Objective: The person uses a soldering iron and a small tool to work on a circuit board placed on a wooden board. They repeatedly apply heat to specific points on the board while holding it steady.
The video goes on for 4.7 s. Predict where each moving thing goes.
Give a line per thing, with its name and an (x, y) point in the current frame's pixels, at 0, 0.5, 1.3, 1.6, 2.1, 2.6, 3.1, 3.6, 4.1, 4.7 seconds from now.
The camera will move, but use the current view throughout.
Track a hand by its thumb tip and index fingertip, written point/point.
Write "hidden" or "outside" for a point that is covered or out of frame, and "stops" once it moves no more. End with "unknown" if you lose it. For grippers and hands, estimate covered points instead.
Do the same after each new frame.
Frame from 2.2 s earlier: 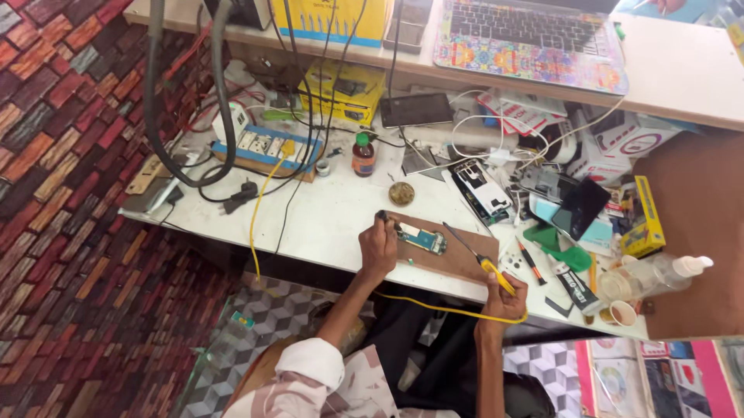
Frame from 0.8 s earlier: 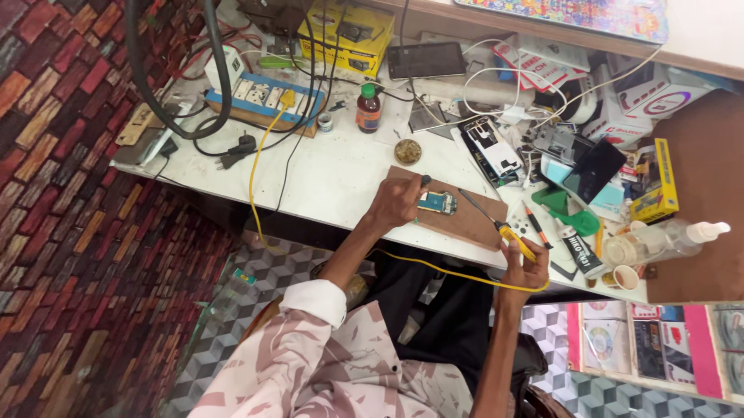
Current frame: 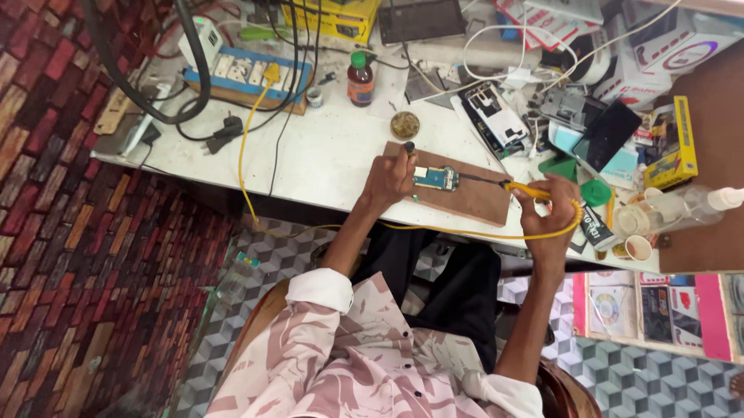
yellow soldering iron: (516, 187) (516, 147) (466, 144) (463, 145) stops
small black-handled screwdriver: (409, 150) (406, 155) (412, 158) (417, 158) (414, 156) (417, 157) (412, 150) (414, 138) (423, 147) (427, 153)
left hand: (414, 160)/(410, 148) (413, 166)/(407, 153) (416, 167)/(411, 154) (418, 168)/(414, 154) (416, 166)/(411, 152) (419, 167)/(415, 153) (417, 161)/(413, 154) (417, 146)/(420, 136) (424, 158)/(424, 151) (428, 161)/(424, 154)
right hand: (516, 190)/(533, 188) (518, 155)/(530, 152) (474, 153)/(479, 145) (473, 155)/(477, 145) (476, 154)/(474, 146) stops

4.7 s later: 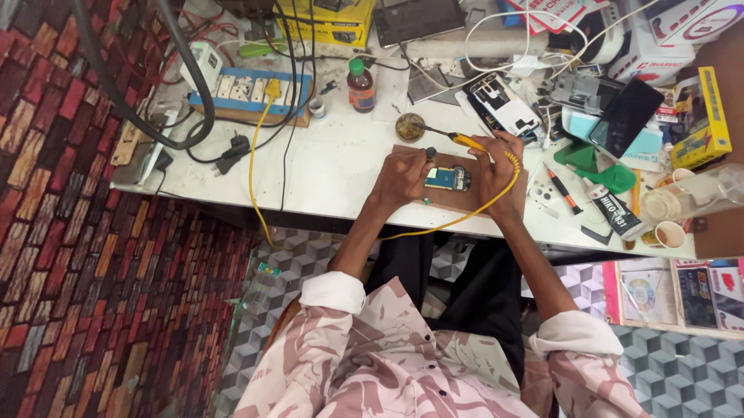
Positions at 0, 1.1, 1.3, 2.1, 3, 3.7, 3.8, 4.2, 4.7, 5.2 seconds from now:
yellow soldering iron: (463, 140) (452, 148) (454, 148) (559, 200) (544, 203) (538, 200) (537, 200) (538, 203) (538, 198) (538, 204)
small black-handled screwdriver: (430, 154) (434, 161) (434, 160) (423, 156) stops
right hand: (476, 149)/(474, 140) (473, 157)/(466, 150) (474, 159)/(467, 151) (566, 200)/(576, 206) (544, 211)/(554, 203) (540, 211)/(547, 201) stops

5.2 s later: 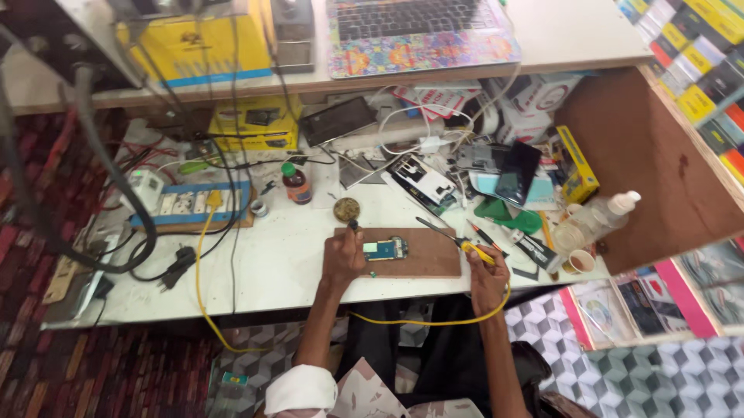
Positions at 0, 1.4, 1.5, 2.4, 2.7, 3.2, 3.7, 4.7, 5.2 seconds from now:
yellow soldering iron: (468, 246) (464, 245) (460, 245) (457, 223) (451, 223) (446, 221) (416, 217) (399, 215) (402, 215)
left hand: (357, 232)/(356, 227) (355, 224)/(354, 217) stops
right hand: (473, 251)/(476, 245) (461, 244)/(477, 245) (460, 246)/(478, 245) (459, 223)/(468, 215) (453, 222)/(463, 215) (442, 220)/(456, 215) (418, 220)/(416, 214) (400, 221)/(397, 206) (409, 213)/(407, 207)

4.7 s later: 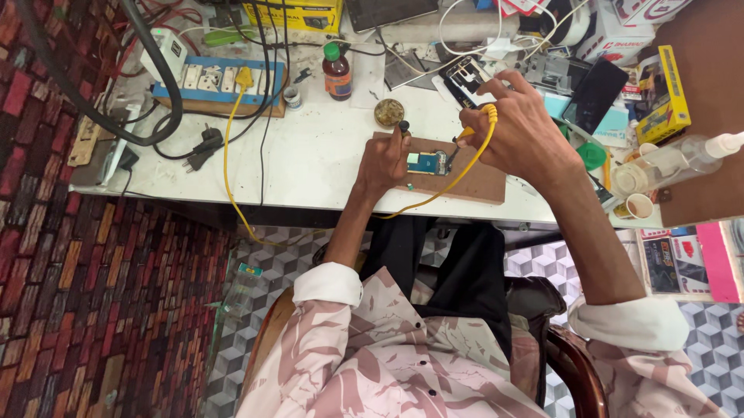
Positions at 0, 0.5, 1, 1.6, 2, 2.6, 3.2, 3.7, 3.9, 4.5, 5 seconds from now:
yellow soldering iron: (467, 134) (469, 135) (464, 140) (468, 145) (460, 151) (459, 152) (463, 146) (462, 144) (456, 148) (461, 147) (469, 142)
right hand: (466, 141)/(467, 122) (478, 133)/(478, 126) (477, 137)/(475, 130) (482, 141)/(484, 134) (467, 150)/(464, 140) (466, 152)/(464, 143) (466, 142)/(481, 138) (465, 137)/(483, 139) (458, 154)/(463, 145) (477, 150)/(473, 142) (487, 145)/(481, 135)

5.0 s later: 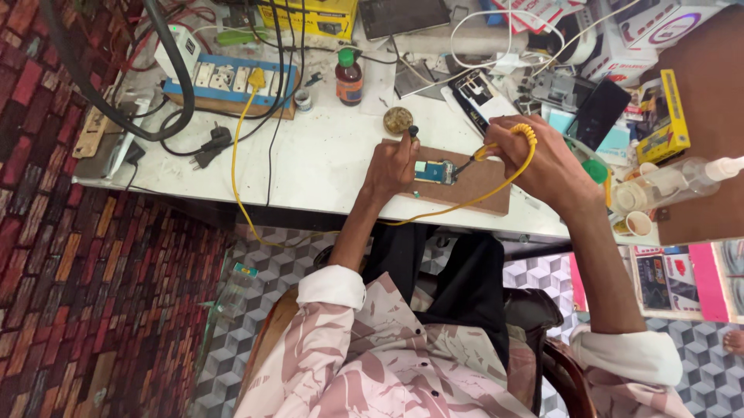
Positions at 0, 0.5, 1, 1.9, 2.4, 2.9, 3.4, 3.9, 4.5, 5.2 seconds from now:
yellow soldering iron: (482, 152) (487, 154) (481, 156) (484, 148) (489, 155) (524, 163) (542, 179) (478, 131) (467, 134) (449, 143)
right hand: (500, 156)/(495, 146) (499, 152)/(505, 145) (487, 147)/(491, 154) (496, 145)/(502, 138) (495, 153)/(507, 146) (539, 167)/(548, 164) (559, 187)/(556, 192) (494, 137)/(492, 132) (480, 144)/(481, 137) (467, 157)/(460, 146)

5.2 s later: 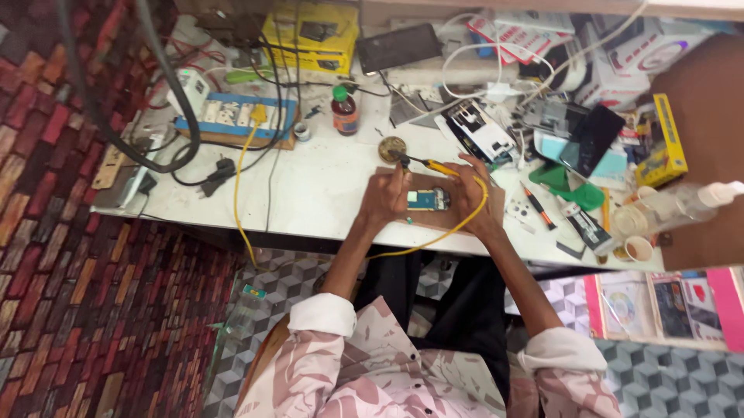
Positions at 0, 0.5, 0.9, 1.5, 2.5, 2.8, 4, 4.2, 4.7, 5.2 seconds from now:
yellow soldering iron: (438, 166) (435, 166) (433, 166) (430, 166) (523, 187) (509, 214) (521, 214) stops
small black-handled screwdriver: (405, 163) (403, 161) (399, 161) (398, 160) (405, 163) (404, 166) (404, 170) (396, 162) (380, 186) (380, 180)
left hand: (407, 178)/(403, 161) (407, 174)/(403, 160) (404, 174)/(397, 162) (402, 172)/(397, 160) (410, 177)/(402, 163) (407, 177)/(401, 169) (407, 180)/(404, 179) (401, 171)/(399, 158) (390, 196)/(387, 191) (387, 185)/(391, 182)
right hand: (457, 179)/(449, 169) (453, 182)/(447, 170) (451, 183)/(446, 173) (449, 183)/(441, 170) (529, 197)/(536, 193) (517, 223)/(525, 221) (533, 220)/(536, 222) (533, 223)/(537, 225) (533, 222)/(537, 222) (531, 228)/(534, 224)

